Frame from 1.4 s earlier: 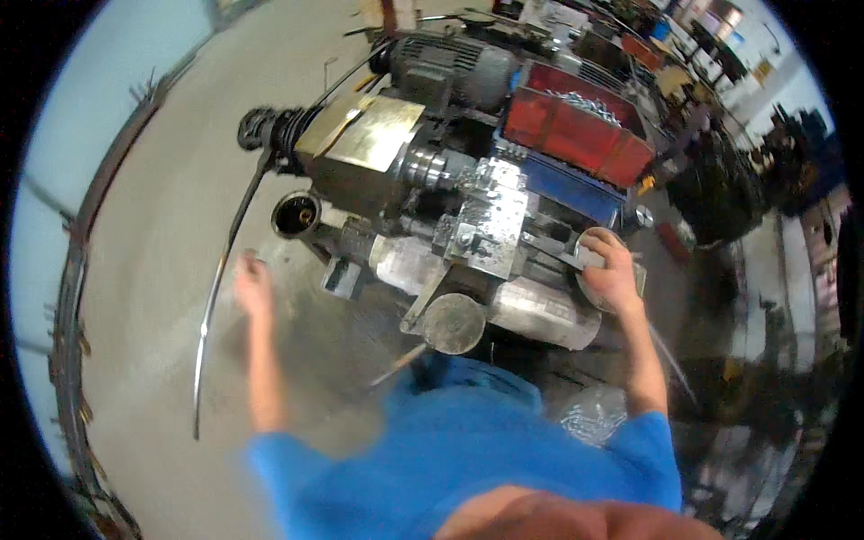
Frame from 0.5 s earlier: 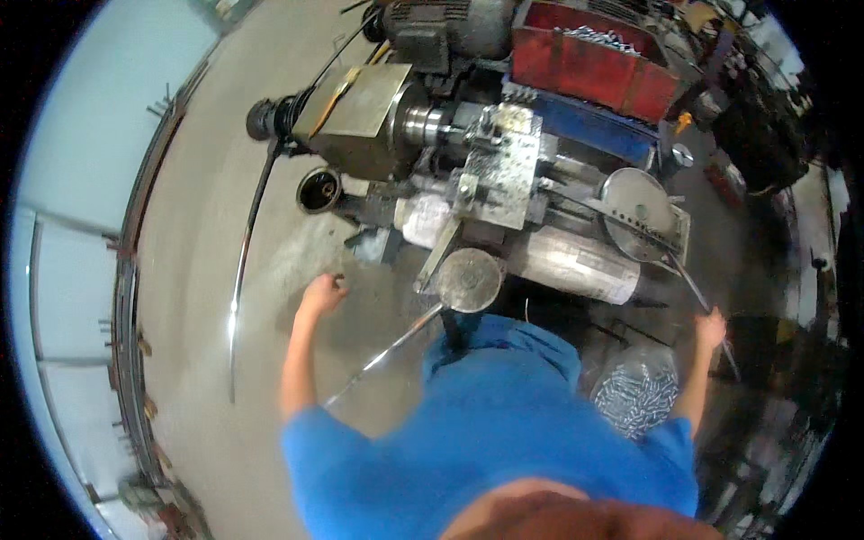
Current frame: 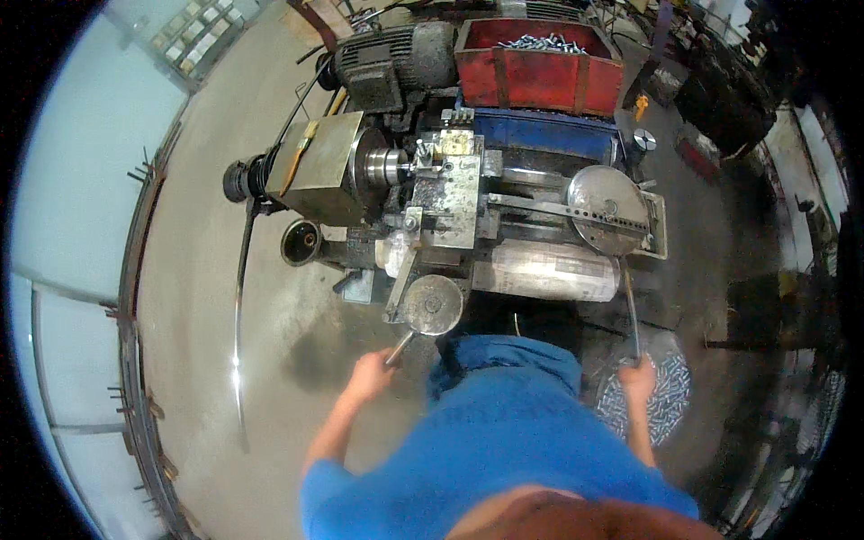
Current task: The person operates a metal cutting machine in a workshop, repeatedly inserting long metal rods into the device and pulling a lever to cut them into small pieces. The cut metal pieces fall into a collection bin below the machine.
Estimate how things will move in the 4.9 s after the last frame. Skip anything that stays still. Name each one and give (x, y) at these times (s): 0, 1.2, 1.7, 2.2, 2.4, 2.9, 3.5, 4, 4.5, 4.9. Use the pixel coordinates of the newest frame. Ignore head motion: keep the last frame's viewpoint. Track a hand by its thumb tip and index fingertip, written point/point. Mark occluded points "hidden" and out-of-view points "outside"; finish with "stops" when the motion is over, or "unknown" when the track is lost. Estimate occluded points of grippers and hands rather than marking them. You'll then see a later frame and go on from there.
long curved steel clamp lever: (239, 310) (239, 310) (239, 310) (239, 310) (237, 296) (260, 315) (258, 285) (253, 306) stops
steel feed lever on large disc: (635, 331) (711, 283) stops
steel feed lever on small disc: (385, 364) (375, 380) stops
small steel pin: (413, 167) (413, 167) (413, 167) (413, 167) (416, 161) (398, 170) (522, 28) hidden hidden hidden
left hand: (395, 369)/(397, 359) (349, 298)/(342, 295) (367, 285)/(358, 292) (336, 297)/(334, 295) (246, 288)/(240, 283) (276, 332)/(260, 335) (270, 308)/(268, 307) (262, 309)/(261, 311) (265, 302)/(263, 306) (259, 311)/(257, 315)
right hand: (629, 369)/(636, 359) (639, 311)/(663, 285) (593, 330)/(598, 316) (450, 201)/(441, 180) (416, 185)/(417, 174) (404, 193)/(402, 183) (529, 57)/(524, 28) (697, 288)/(696, 277) (647, 372)/(656, 365) (650, 366)/(656, 360)

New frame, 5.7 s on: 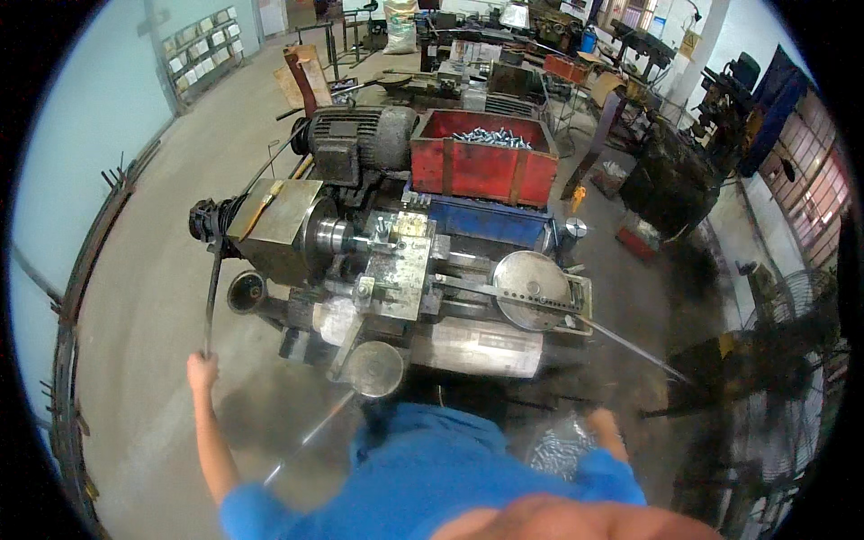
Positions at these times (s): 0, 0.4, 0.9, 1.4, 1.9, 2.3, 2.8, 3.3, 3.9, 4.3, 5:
long curved steel clamp lever: (208, 348) (203, 349) (198, 371) (198, 371) (198, 371) (192, 338) (205, 369) (171, 350) (178, 351) stops
steel feed lever on large disc: (641, 351) (641, 351) (641, 351) (641, 351) (641, 351) (641, 351) (641, 351) (641, 351) (641, 351) (641, 351) (571, 399)
small steel pin: hidden hidden (512, 345) (421, 320) (379, 310) (361, 235) (359, 234) (367, 236) (359, 240) stops
left hand: (212, 355)/(208, 362) (211, 356)/(205, 360) (375, 311)/(382, 313) (415, 320)/(419, 331) (385, 314)/(383, 327) (215, 331)/(211, 310) (219, 387)/(207, 383) (164, 362)/(163, 358) (261, 345)/(251, 336) (274, 345)/(273, 340) (327, 433)/(329, 423)
right hand: (585, 421)/(595, 418) (583, 416)/(593, 413) (522, 348)/(512, 344) (435, 352)/(422, 330) (398, 341)/(389, 327) (368, 254)/(372, 244) (366, 257)/(367, 249) (367, 257)/(368, 249) (453, 269)/(444, 251) (576, 318)/(576, 300) (568, 423)/(578, 417)

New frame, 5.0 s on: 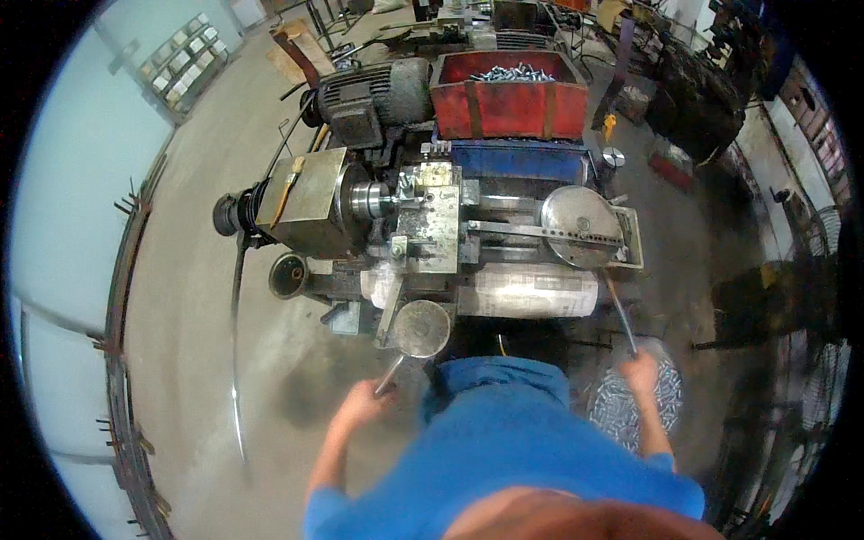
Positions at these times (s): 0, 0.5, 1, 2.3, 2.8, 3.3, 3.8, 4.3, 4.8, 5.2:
long curved steel clamp lever: (234, 351) (234, 351) (234, 351) (234, 351) (234, 351) (258, 349) (258, 325) (246, 341) (248, 336) (241, 331)
steel feed lever on large disc: (629, 337) (612, 343) (679, 280) (687, 285) stops
steel feed lever on small disc: (375, 393) (376, 390) (383, 395) hidden (372, 411) stops
small steel pin: (398, 200) (398, 200) (398, 200) (398, 200) (398, 200) (388, 199) (482, 85) hidden hidden hidden
left hand: (391, 400)/(392, 390) (383, 394)/(389, 385) (390, 401)/(395, 392) (338, 321)/(329, 313) (222, 316)/(219, 309) (268, 369)/(260, 374) (268, 341)/(266, 344) (256, 343)/(255, 348) (259, 339)/(259, 344) (252, 339)/(251, 344)
right hand: (627, 363)/(636, 356) (605, 373)/(612, 365) (674, 283)/(682, 269) (625, 287)/(651, 261) (415, 219)/(406, 202) (397, 220)/(399, 213) (498, 124)/(483, 88) (646, 316)/(646, 309) (609, 377)/(612, 375) (597, 371)/(602, 371)

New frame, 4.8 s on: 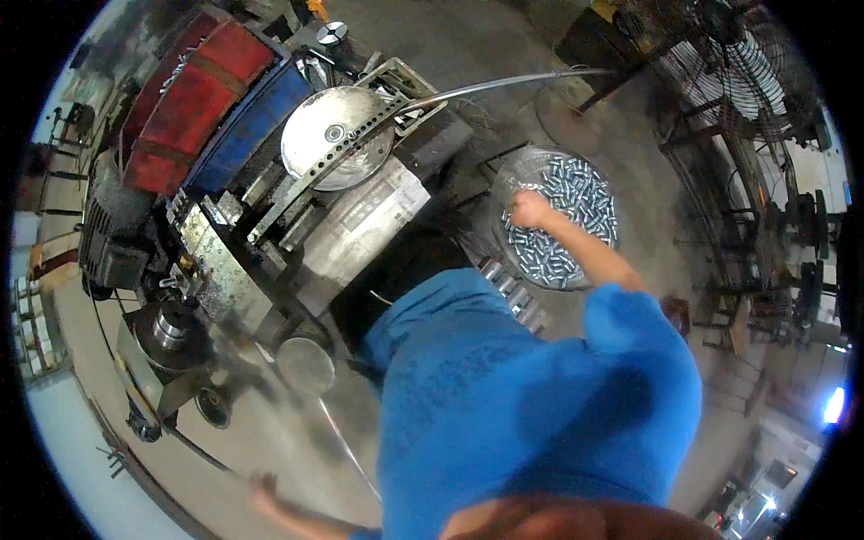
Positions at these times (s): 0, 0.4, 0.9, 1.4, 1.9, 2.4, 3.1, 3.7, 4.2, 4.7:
long curved steel clamp lever: (243, 479) (239, 477) (246, 487) (248, 478) (258, 479) (253, 494) stops
steel feed lever on large disc: (516, 80) (516, 80) (516, 80) (516, 80) (516, 80) (516, 80) (516, 80) (512, 96) (491, 211) (503, 177)
steel feed lever on small disc: (347, 450) (347, 450) (347, 450) (347, 450) (347, 450) (347, 450) (347, 450) (347, 450) (337, 431) (342, 432)
small steel pin: hidden hidden hidden (241, 257) (182, 299) (180, 296) (186, 300) stops
left hand: (250, 471)/(255, 472) (250, 471)/(254, 474) (254, 480)/(253, 481) (265, 468)/(262, 468) (293, 481)/(290, 485) (279, 506)/(277, 507) (280, 390)/(272, 390) (305, 423)/(295, 418) (348, 418)/(343, 410) (350, 422)/(346, 417)
right hand: (515, 216)/(516, 211) (499, 221)/(504, 215) (512, 195)/(511, 194) (277, 261)/(260, 259) (196, 305)/(192, 296) (190, 305)/(191, 295) (300, 171)/(285, 162) (520, 103)/(521, 94) (513, 226)/(516, 212) (526, 189)/(524, 164)

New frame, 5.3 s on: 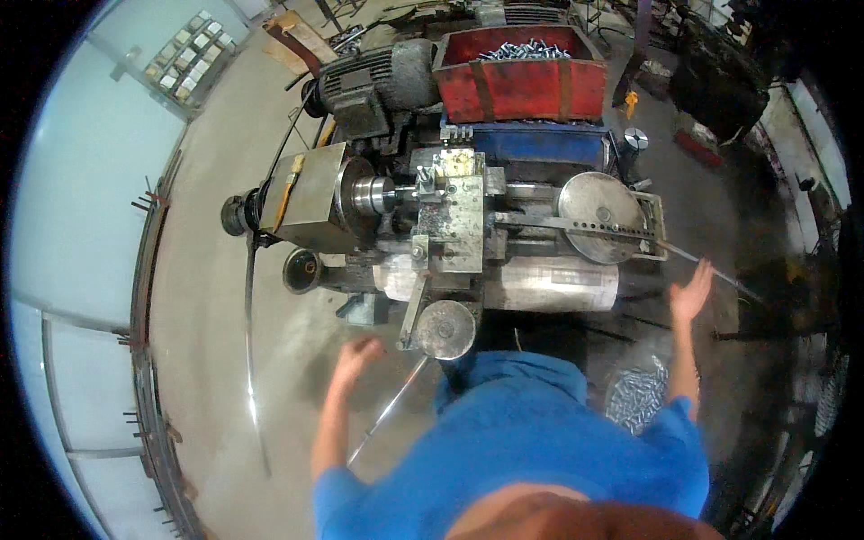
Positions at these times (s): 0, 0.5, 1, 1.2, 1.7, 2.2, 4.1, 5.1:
long curved steel clamp lever: (248, 348) (248, 348) (248, 348) (248, 348) (274, 342) (274, 329) (263, 330) (273, 355)
small steel pin: (404, 194) (404, 194) (404, 194) (404, 194) (397, 190) (474, 61) hidden hidden
left hand: (377, 345)/(377, 343) (365, 304)/(355, 309) (358, 318)/(349, 312) (301, 309)/(295, 303) (294, 353)/(277, 356) (289, 330)/(279, 329) (277, 327)/(276, 333) (293, 363)/(286, 366)
right hand: (678, 284)/(700, 262) (623, 342)/(626, 331) (578, 253)/(576, 231) (448, 212)/(440, 193) (409, 210)/(412, 202) (493, 79)/(472, 48) (680, 339)/(677, 340) (414, 208)/(416, 195)

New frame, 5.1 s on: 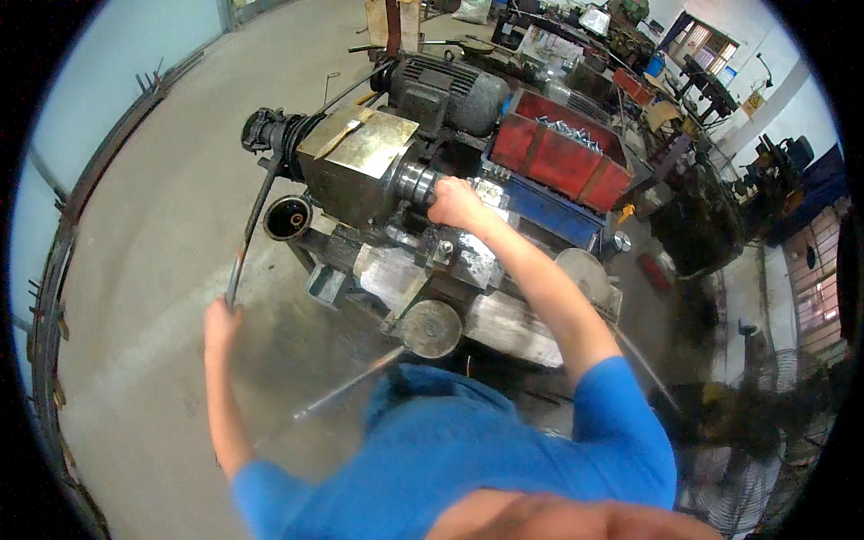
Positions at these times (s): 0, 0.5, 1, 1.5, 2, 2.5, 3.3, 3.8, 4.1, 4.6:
long curved steel clamp lever: (232, 286) (233, 285) (189, 258) (210, 262) stops
steel feed lever on large disc: (648, 367) (648, 367) (648, 367) (648, 367) (647, 370) (600, 408) (613, 401) (656, 361) stops
steel feed lever on small disc: (331, 394) (331, 394) (331, 394) (331, 394) (331, 394) (351, 376) (363, 374) (371, 373) stops
left hand: (240, 306)/(230, 306) (238, 305)/(230, 305) (179, 275)/(176, 273) (313, 292)/(306, 285) (297, 294)/(296, 280) (344, 385)/(344, 374) (338, 384)/(343, 375) (338, 333)/(336, 329) (320, 279)/(307, 275) (320, 287)/(312, 280)
right hand: (440, 211)/(445, 202) (433, 205)/(438, 200) (440, 203)/(443, 198) (575, 291)/(574, 275) (631, 365)/(640, 353) (589, 422)/(597, 418) (600, 412)/(614, 400) (606, 365)/(631, 348) (560, 396)/(568, 384) (581, 350)/(585, 336)

